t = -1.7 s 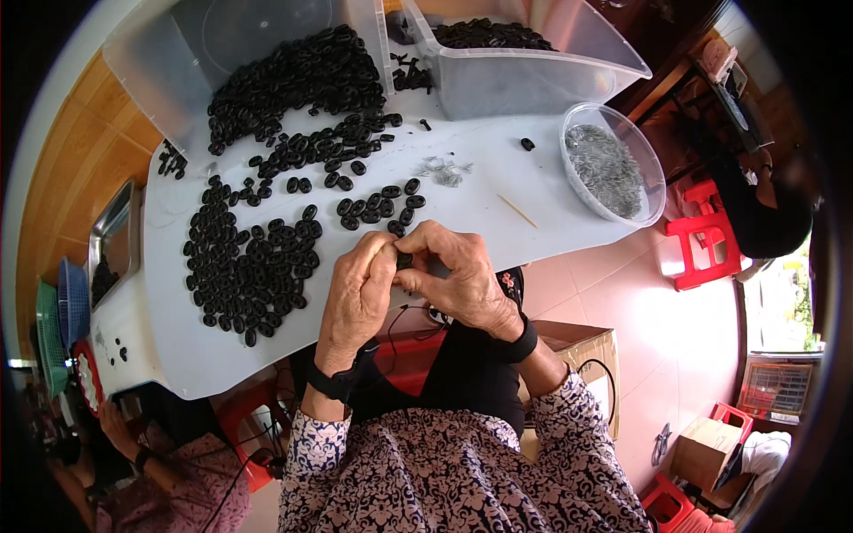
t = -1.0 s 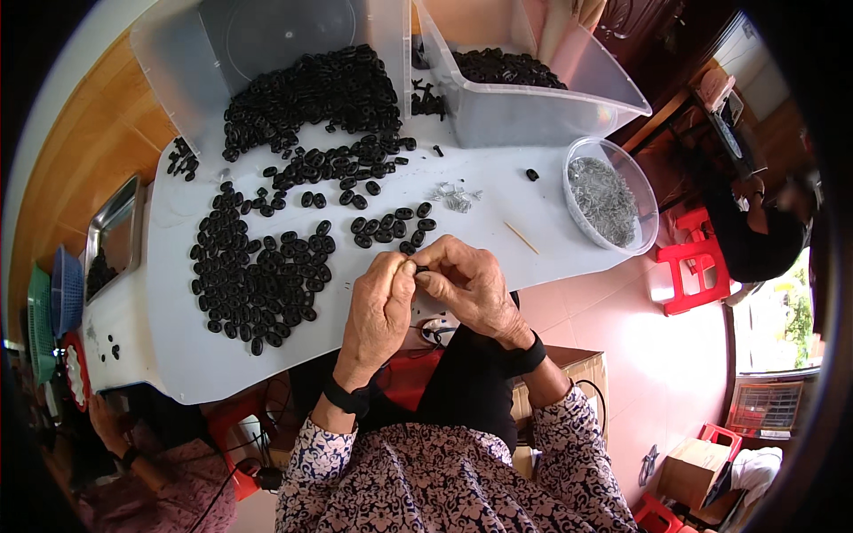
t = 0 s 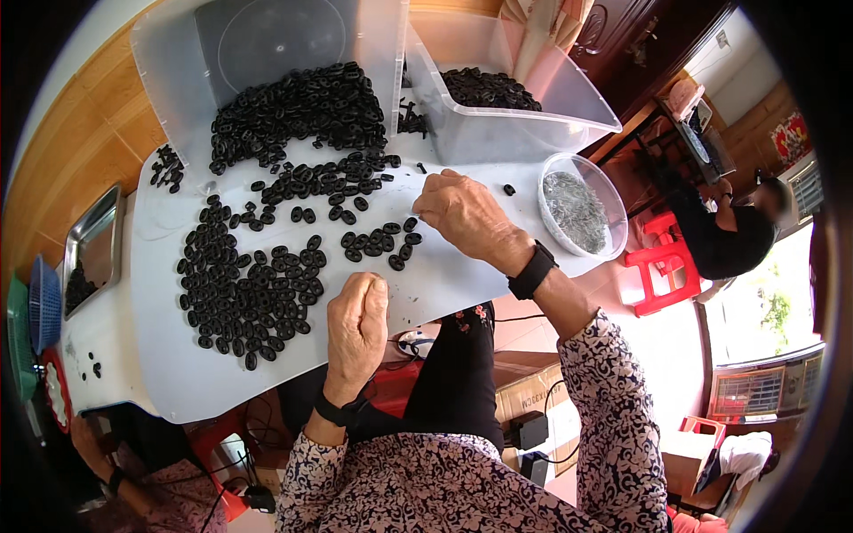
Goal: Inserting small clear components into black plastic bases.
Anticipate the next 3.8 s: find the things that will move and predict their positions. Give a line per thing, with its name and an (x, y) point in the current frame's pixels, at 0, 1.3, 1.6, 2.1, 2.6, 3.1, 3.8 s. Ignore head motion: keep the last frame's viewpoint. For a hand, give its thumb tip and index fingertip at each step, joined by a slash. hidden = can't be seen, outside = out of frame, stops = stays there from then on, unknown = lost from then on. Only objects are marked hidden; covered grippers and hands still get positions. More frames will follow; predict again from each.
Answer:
small black plastic insert: hidden hidden (374, 184) (381, 192) (382, 193) (373, 194) (369, 262)
left hand: (381, 281)/(380, 298) (395, 287)/(386, 302) (393, 288)/(385, 304) (394, 289)/(385, 306) (395, 288)/(386, 305) (392, 285)/(384, 304) (376, 269)/(380, 273)
right hand: (423, 215)/(426, 213) (378, 185)/(360, 183) (389, 170)/(380, 174) (385, 185)/(386, 182) (390, 191)/(386, 184) (384, 189)/(374, 185) (383, 262)/(374, 254)

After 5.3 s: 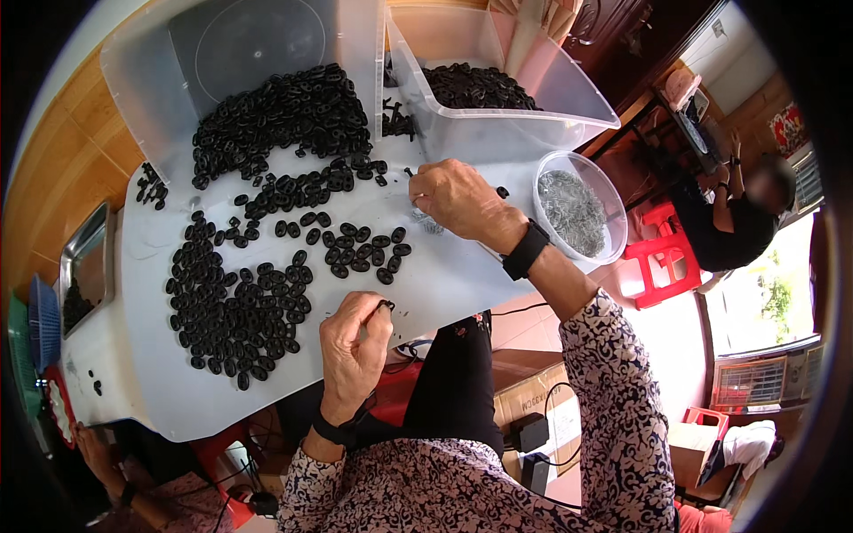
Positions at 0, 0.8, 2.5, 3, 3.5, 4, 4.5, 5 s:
small black plastic insert: (388, 305) (385, 304) (386, 302) (391, 301) (383, 301) (384, 303) (380, 294) (414, 254)
left hand: (384, 313)/(382, 308) (381, 312)/(378, 308) (384, 311)/(377, 312) (389, 310)/(384, 311) (385, 309)/(381, 312) (381, 310)/(379, 314) (378, 303)/(384, 300) (380, 291)/(374, 271)
right hand: (421, 197)/(420, 196) (441, 192)/(439, 192) (392, 292)/(390, 284) (397, 295)/(392, 283) (386, 293)/(393, 295) (386, 291)/(388, 296) (385, 293)/(386, 295) (423, 249)/(415, 255)

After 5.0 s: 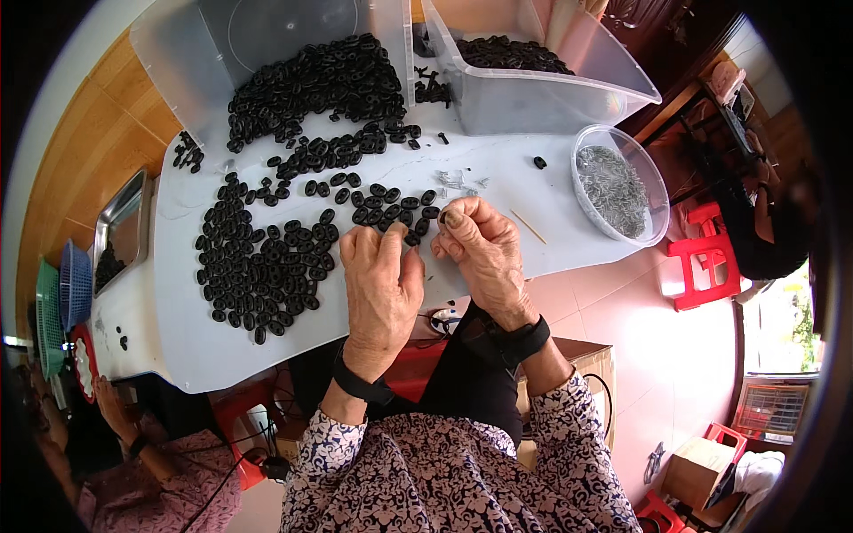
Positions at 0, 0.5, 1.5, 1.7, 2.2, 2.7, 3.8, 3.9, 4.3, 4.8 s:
small black plastic insert: (443, 217) (421, 233) (403, 258) (405, 256) (406, 253) (411, 248) (406, 243) (406, 243) (406, 243) hidden
black oval plastic base: (412, 239) (404, 254) (391, 239) (392, 239) (396, 234) (408, 236) (401, 230) (403, 231) (404, 237) (407, 259)
left hand: (407, 255)/(402, 234) (405, 260)/(397, 255) (385, 238)/(384, 230) (384, 236)/(386, 228) (387, 228)/(388, 221) (396, 230)/(397, 224) (393, 230)/(402, 232) (394, 230)/(403, 236) (393, 235)/(397, 254) (393, 247)/(395, 262)
right hand: (452, 212)/(444, 218) (427, 230)/(424, 233) (410, 256)/(405, 229) (411, 255)/(406, 229) (411, 250)/(410, 225) (418, 246)/(413, 222) (420, 245)/(414, 219) (420, 245)/(414, 219) (414, 252)/(405, 224) (398, 279)/(403, 247)

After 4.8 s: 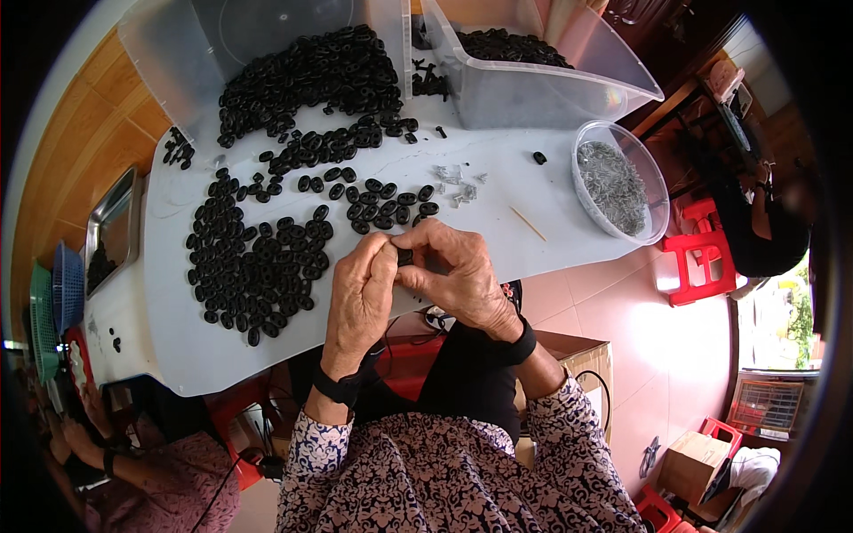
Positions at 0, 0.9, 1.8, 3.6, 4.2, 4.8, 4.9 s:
black oval plastic base: (404, 257) (408, 261) (421, 223) hidden hidden hidden hidden
left hand: (389, 245)/(391, 260) (395, 250)/(402, 255) (382, 245)/(393, 269) (412, 264)/(404, 275) stops
right hand: (394, 277)/(399, 245) (395, 279)/(409, 256) (429, 221)/(424, 204) (385, 171)/(374, 171) (367, 149)/(350, 150) (367, 180)/(360, 178) (369, 173)/(362, 171)

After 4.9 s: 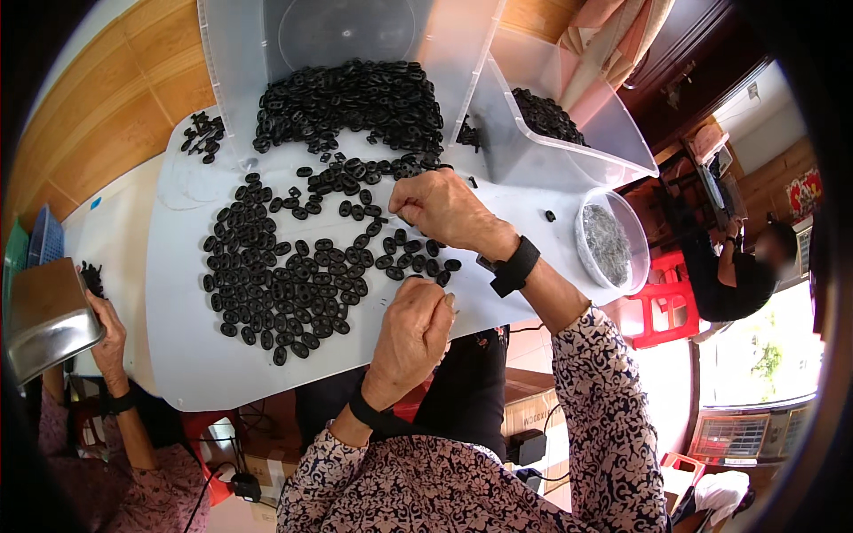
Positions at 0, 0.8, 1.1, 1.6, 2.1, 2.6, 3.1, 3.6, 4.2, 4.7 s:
small black plastic insert: hidden (421, 277) (427, 278) (428, 285) (429, 286) (442, 284) (446, 278) (450, 293) (443, 290) (445, 285)
left hand: (449, 300)/(439, 310) (405, 270)/(418, 265) (415, 284)/(415, 265) (428, 287)/(427, 283) (420, 281)/(429, 280) (439, 287)/(434, 277) (442, 280)/(448, 281) (444, 292)/(449, 295) (437, 289)/(442, 290) (439, 283)/(442, 292)
right hand: (405, 209)/(397, 206) (438, 277)/(427, 266) (443, 279)/(436, 266) (439, 288)/(435, 280) (446, 288)/(443, 279) (454, 287)/(445, 274) (454, 282)/(452, 272) (491, 210)/(488, 209) (464, 251)/(455, 248) (456, 278)/(450, 274)

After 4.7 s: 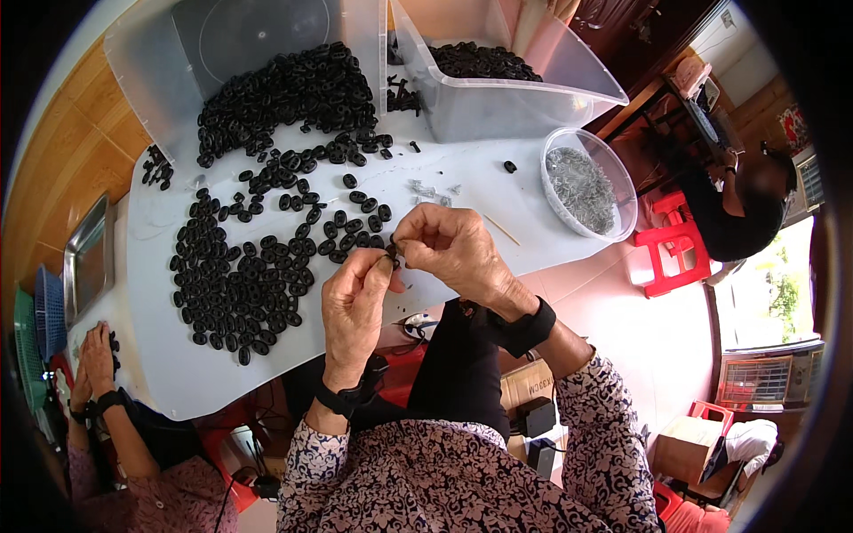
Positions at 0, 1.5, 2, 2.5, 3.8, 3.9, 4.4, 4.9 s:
small black plastic insert: (393, 260) (389, 259) (384, 261) (383, 257) (386, 258) (381, 258) (383, 259) (376, 272)
left hand: (385, 259)/(394, 267) (386, 268)/(393, 265) (384, 266)/(387, 269) (385, 260)/(389, 265) (372, 265)/(368, 252) (367, 261)/(363, 246) (371, 265)/(366, 247) (352, 253)/(354, 240)
right hand: (405, 251)/(399, 248) (398, 252)/(394, 244) (388, 251)/(390, 256) (390, 246)/(391, 254) (395, 254)/(391, 244) (395, 258)/(388, 248) (398, 258)/(390, 247) (396, 272)/(382, 248)

